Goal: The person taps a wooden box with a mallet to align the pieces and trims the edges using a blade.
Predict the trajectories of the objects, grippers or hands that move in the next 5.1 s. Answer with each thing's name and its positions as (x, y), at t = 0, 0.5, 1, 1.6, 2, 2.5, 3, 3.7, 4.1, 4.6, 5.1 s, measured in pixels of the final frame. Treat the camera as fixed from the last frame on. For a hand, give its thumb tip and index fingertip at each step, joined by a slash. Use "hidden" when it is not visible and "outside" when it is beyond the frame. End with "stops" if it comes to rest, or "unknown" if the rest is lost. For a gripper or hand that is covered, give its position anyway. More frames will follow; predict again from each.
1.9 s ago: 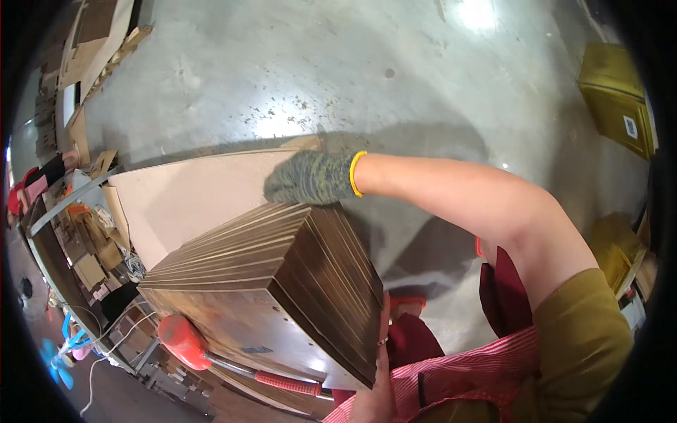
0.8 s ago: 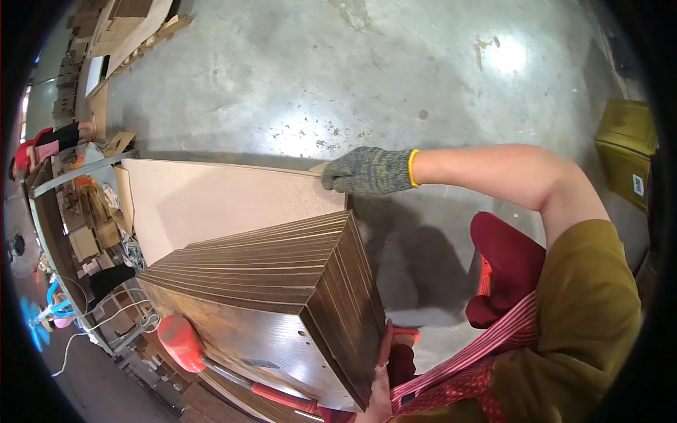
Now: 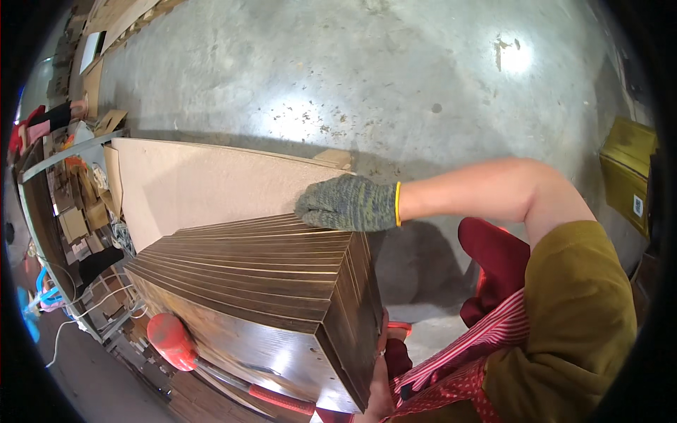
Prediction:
left hand: (389, 311)/(392, 300) (389, 309)/(392, 299) (388, 306)/(391, 297) (381, 306)/(385, 297) (367, 311)/(370, 301) (348, 321)/(351, 310) (341, 327)/(344, 316) (333, 334)/(336, 323) (330, 338)/(333, 328) (326, 346)/(329, 336) (322, 356)/(324, 346)
right hand: (319, 219)/(300, 214) (351, 227)/(326, 220) (364, 243)/(321, 224) (363, 240)/(326, 226) (363, 258)/(318, 229) (352, 307)/(290, 270) (348, 300)/(291, 269) (338, 332)/(284, 294) (337, 327)/(286, 292) (339, 342)/(274, 303) (336, 349)/(266, 317)

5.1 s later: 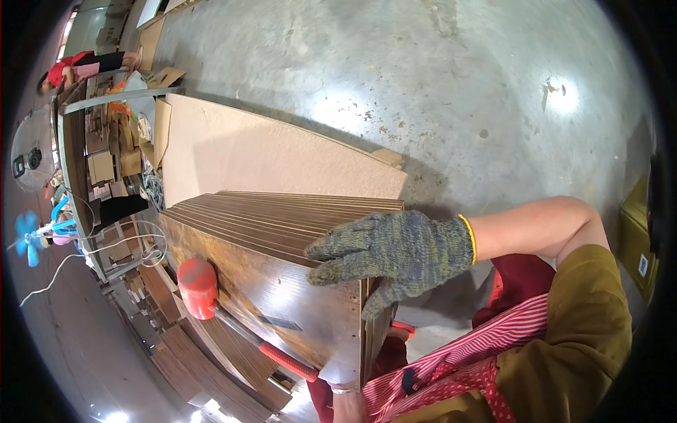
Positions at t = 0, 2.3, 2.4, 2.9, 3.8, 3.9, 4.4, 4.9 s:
flat dark metal blade: (280, 323) (280, 323) (280, 323) (280, 323) (285, 321) (365, 330) (480, 237) (458, 225)
left hand: (330, 337)/(334, 328) (341, 275)/(333, 253) (257, 315)/(222, 301) (249, 316)/(230, 313) (271, 327)/(271, 323) (340, 332)/(342, 330) (347, 262)/(348, 226) (358, 258)/(361, 243)
right hand: (370, 313)/(319, 272) (380, 276)/(352, 227) (394, 270)/(380, 211) (457, 220)/(447, 198) (469, 260)/(458, 244) (460, 272)/(443, 256) (498, 260)/(473, 252) (459, 236)/(458, 245)

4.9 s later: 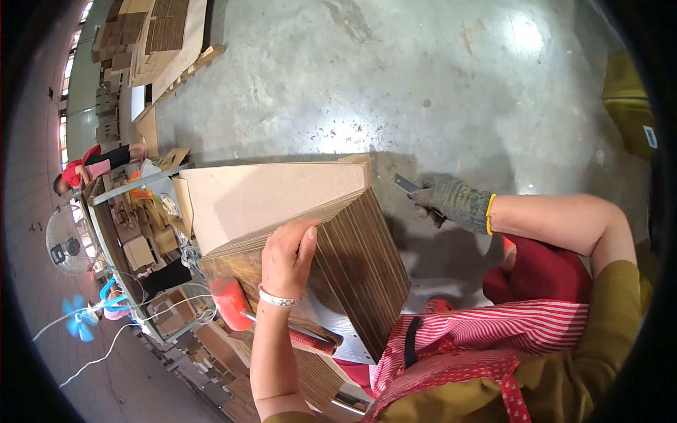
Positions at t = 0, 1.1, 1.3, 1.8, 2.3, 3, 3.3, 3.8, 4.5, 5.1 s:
flat dark metal blade: (409, 187) (304, 206) (303, 207) (306, 209) (301, 220) (303, 218) (292, 222) (296, 222) (368, 168) (374, 180)
left hand: (310, 232)/(315, 223) (386, 345)/(379, 337) (381, 345)/(366, 338) (391, 346)/(389, 340) (391, 340)/(387, 335) (394, 342)/(390, 341) (386, 353)/(380, 346) (385, 354)/(383, 346) (286, 322)/(272, 303) (298, 277)/(269, 241)
right hand: (410, 196)/(415, 204) (334, 236)/(312, 225) (335, 231)/(312, 226) (343, 237)/(315, 225) (347, 238)/(307, 229) (346, 246)/(311, 228) (332, 252)/(304, 232) (333, 249)/(304, 233) (374, 170)/(363, 162) (383, 192)/(369, 177)

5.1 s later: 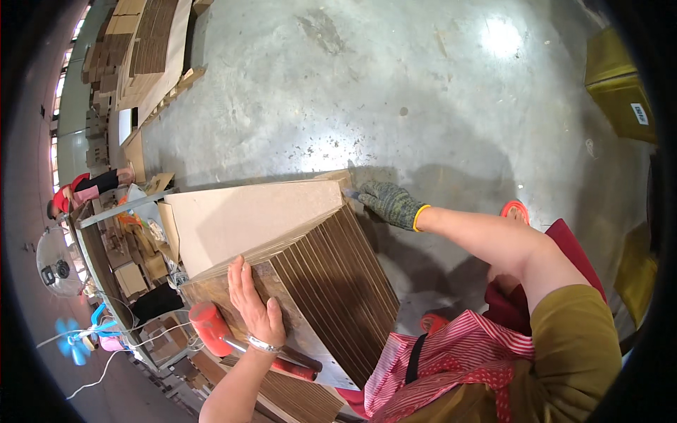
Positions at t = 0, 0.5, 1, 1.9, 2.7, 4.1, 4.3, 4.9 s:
flat dark metal blade: (353, 195) (346, 200) (347, 200) (348, 199) (336, 207) (309, 206) (323, 218) (319, 218)
right hand: (364, 207)/(348, 193) (358, 210)/(340, 197) (353, 209)/(353, 203) (355, 205)/(358, 203) (347, 215)/(340, 203) (326, 220)/(313, 211) (339, 221)/(330, 211) (334, 218)/(327, 210)

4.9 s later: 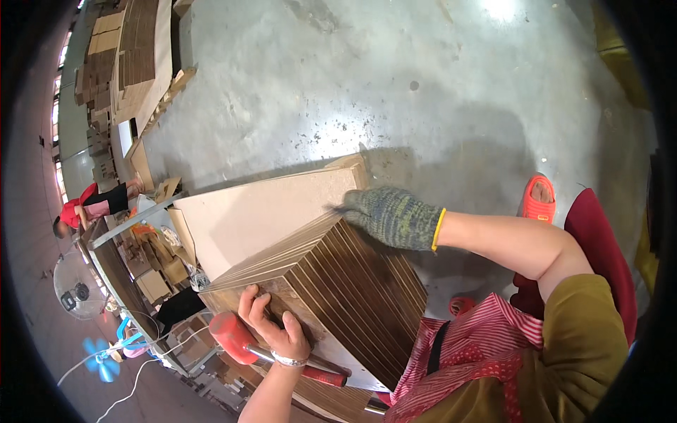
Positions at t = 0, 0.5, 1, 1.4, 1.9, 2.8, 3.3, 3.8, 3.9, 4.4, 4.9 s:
flat dark metal blade: (337, 209) (352, 198) (312, 208) (296, 243) (305, 217) (317, 230) (331, 195) (364, 184) (366, 181) (350, 197) (371, 183)
right hand: (355, 208)/(345, 199) (357, 215)/(346, 207) (337, 245)/(315, 226) (339, 265)/(319, 239) (331, 250)/(298, 219) (342, 246)/(315, 227) (359, 200)/(338, 188) (367, 203)/(347, 194) (374, 191)/(352, 183) (371, 201)/(350, 191) (377, 195)/(353, 185)

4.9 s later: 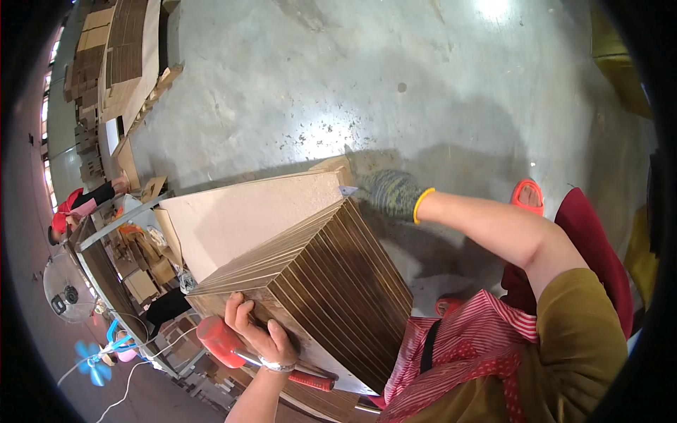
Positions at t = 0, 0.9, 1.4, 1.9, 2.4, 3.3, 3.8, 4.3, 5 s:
flat dark metal blade: (350, 191) (342, 187) (336, 186) (341, 193) (331, 195) (321, 210) (297, 240) (306, 223) (249, 267)
left hand: (271, 325)/(244, 302) (268, 327)/(241, 305) (269, 329)/(240, 306) (269, 330)/(242, 305) (269, 332)/(240, 308) (268, 330)/(240, 307) (270, 328)/(241, 307) (271, 319)/(246, 299) (277, 310)/(253, 294)
right hand: (356, 204)/(331, 194) (362, 192)/(339, 181) (349, 196)/(326, 181) (357, 199)/(335, 180) (353, 205)/(324, 191) (337, 208)/(332, 198) (330, 237)/(305, 226) (325, 245)/(308, 228) (302, 268)/(262, 244)

